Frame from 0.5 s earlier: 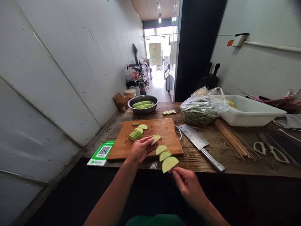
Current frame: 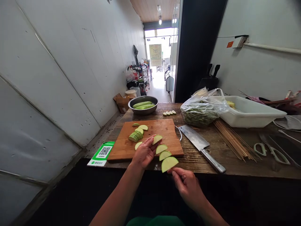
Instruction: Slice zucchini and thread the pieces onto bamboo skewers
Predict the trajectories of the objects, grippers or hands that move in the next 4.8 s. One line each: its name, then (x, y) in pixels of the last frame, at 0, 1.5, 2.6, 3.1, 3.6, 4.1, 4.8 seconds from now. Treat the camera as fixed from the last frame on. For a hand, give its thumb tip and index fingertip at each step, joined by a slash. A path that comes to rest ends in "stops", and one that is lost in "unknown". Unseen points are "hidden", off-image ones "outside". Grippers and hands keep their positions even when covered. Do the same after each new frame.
bamboo skewer with zucchini slices: (166, 156) (172, 129) (171, 133) (171, 133) (171, 132) (162, 127) (159, 123)
half-moon zucchini slice: (157, 139) (172, 113) (169, 118) (170, 119) (170, 118) (155, 116) (151, 115)
left hand: (153, 138)/(156, 136) (171, 110)/(171, 109) (168, 117)/(169, 117) (169, 118)/(169, 119) (169, 118)/(169, 119) (154, 116)/(155, 115) (150, 116)/(151, 113)
right hand: (173, 172)/(168, 175) (171, 118)/(168, 119) (168, 123)/(165, 123) (168, 123)/(166, 123) (168, 120)/(167, 123) (164, 124)/(164, 128) (164, 129)/(163, 132)

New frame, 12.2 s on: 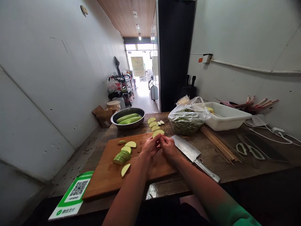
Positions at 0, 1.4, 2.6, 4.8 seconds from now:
bamboo skewer with zucchini slices: (156, 129) (149, 129) (218, 106) hidden
half-moon zucchini slice: (151, 120) (144, 122) hidden hidden
left hand: (161, 134)/(161, 135) (154, 133)/(155, 133) unknown

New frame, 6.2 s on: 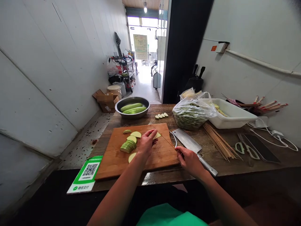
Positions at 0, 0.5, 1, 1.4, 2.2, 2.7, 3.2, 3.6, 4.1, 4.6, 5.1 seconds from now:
thin bamboo skewer: (169, 143) (171, 147) (170, 145) (164, 122) (157, 135) (156, 135) (156, 136) (157, 137) stops
half-moon zucchini slice: (157, 135) (157, 138) (163, 143) (156, 130) (149, 125) (149, 125) (148, 126) (149, 126) (151, 127) (154, 128) (154, 128)
left hand: (157, 131)/(156, 130) (159, 132)/(160, 134) (164, 136)/(165, 137) (155, 129)/(152, 127) (146, 124)/(146, 123) (146, 124)/(146, 124) (146, 124)/(146, 124) (146, 124)/(146, 124) (149, 124)/(149, 125) (151, 126)/(151, 125) (152, 126)/(152, 125)
right hand: (179, 154)/(175, 150) (182, 154)/(179, 154) (173, 150)/(169, 142) (169, 129)/(166, 122) (164, 144)/(159, 138) stops

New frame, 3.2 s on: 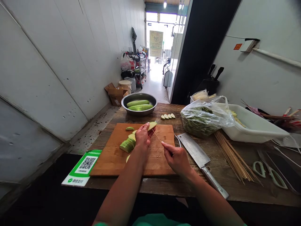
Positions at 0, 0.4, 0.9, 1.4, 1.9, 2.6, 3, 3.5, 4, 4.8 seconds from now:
thin bamboo skewer: (159, 139) (159, 140) (160, 140) (161, 140) (162, 140) (162, 139) (162, 143) (164, 146) (164, 146) (169, 150)
half-moon zucchini slice: (152, 126) (153, 126) (155, 128) (157, 129) (158, 129) (158, 128) (156, 129) (158, 130) (159, 130) (165, 134)
left hand: (150, 123)/(149, 123) (150, 123)/(149, 124) (153, 124)/(152, 125) (155, 126)/(155, 126) (156, 127)/(156, 126) (153, 125)/(156, 125) (153, 125)/(156, 126) (155, 126)/(157, 126) (156, 126)/(158, 127) (162, 128)/(165, 130)
right hand: (165, 150)/(160, 143) (166, 150)/(160, 144) (166, 150)/(161, 144) (166, 149)/(161, 143) (166, 149)/(161, 142) (165, 147)/(160, 140) (163, 148)/(158, 141) (162, 148)/(158, 141) (162, 147)/(158, 139) (164, 138)/(162, 143)

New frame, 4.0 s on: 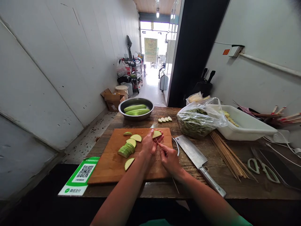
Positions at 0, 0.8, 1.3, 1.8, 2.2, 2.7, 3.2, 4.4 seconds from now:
thin bamboo skewer: (162, 149) (167, 153) (167, 154) (167, 148) (168, 148) (166, 148) (165, 148) (164, 151)
half-moon zucchini slice: (157, 134) (163, 137) (162, 137) (163, 137) (164, 138) (162, 140) (162, 140) (160, 145)
half-moon zucchini slice: (136, 137) (136, 137) (136, 137) (136, 137) (136, 137) (140, 138) (151, 127) (148, 127)
left hand: (154, 130)/(156, 130) (160, 131)/(162, 133) (160, 132)/(163, 134) (130, 165)/(125, 159) (127, 148)/(128, 144) (137, 143)/(137, 136) (149, 124)/(149, 123) (146, 125)/(147, 124)
right hand: (161, 150)/(156, 143) (161, 141)/(160, 146) (161, 142)/(160, 147) (163, 142)/(162, 145) (164, 143)/(162, 147) (163, 144)/(161, 148) (163, 145)/(161, 149) (162, 150)/(159, 154)

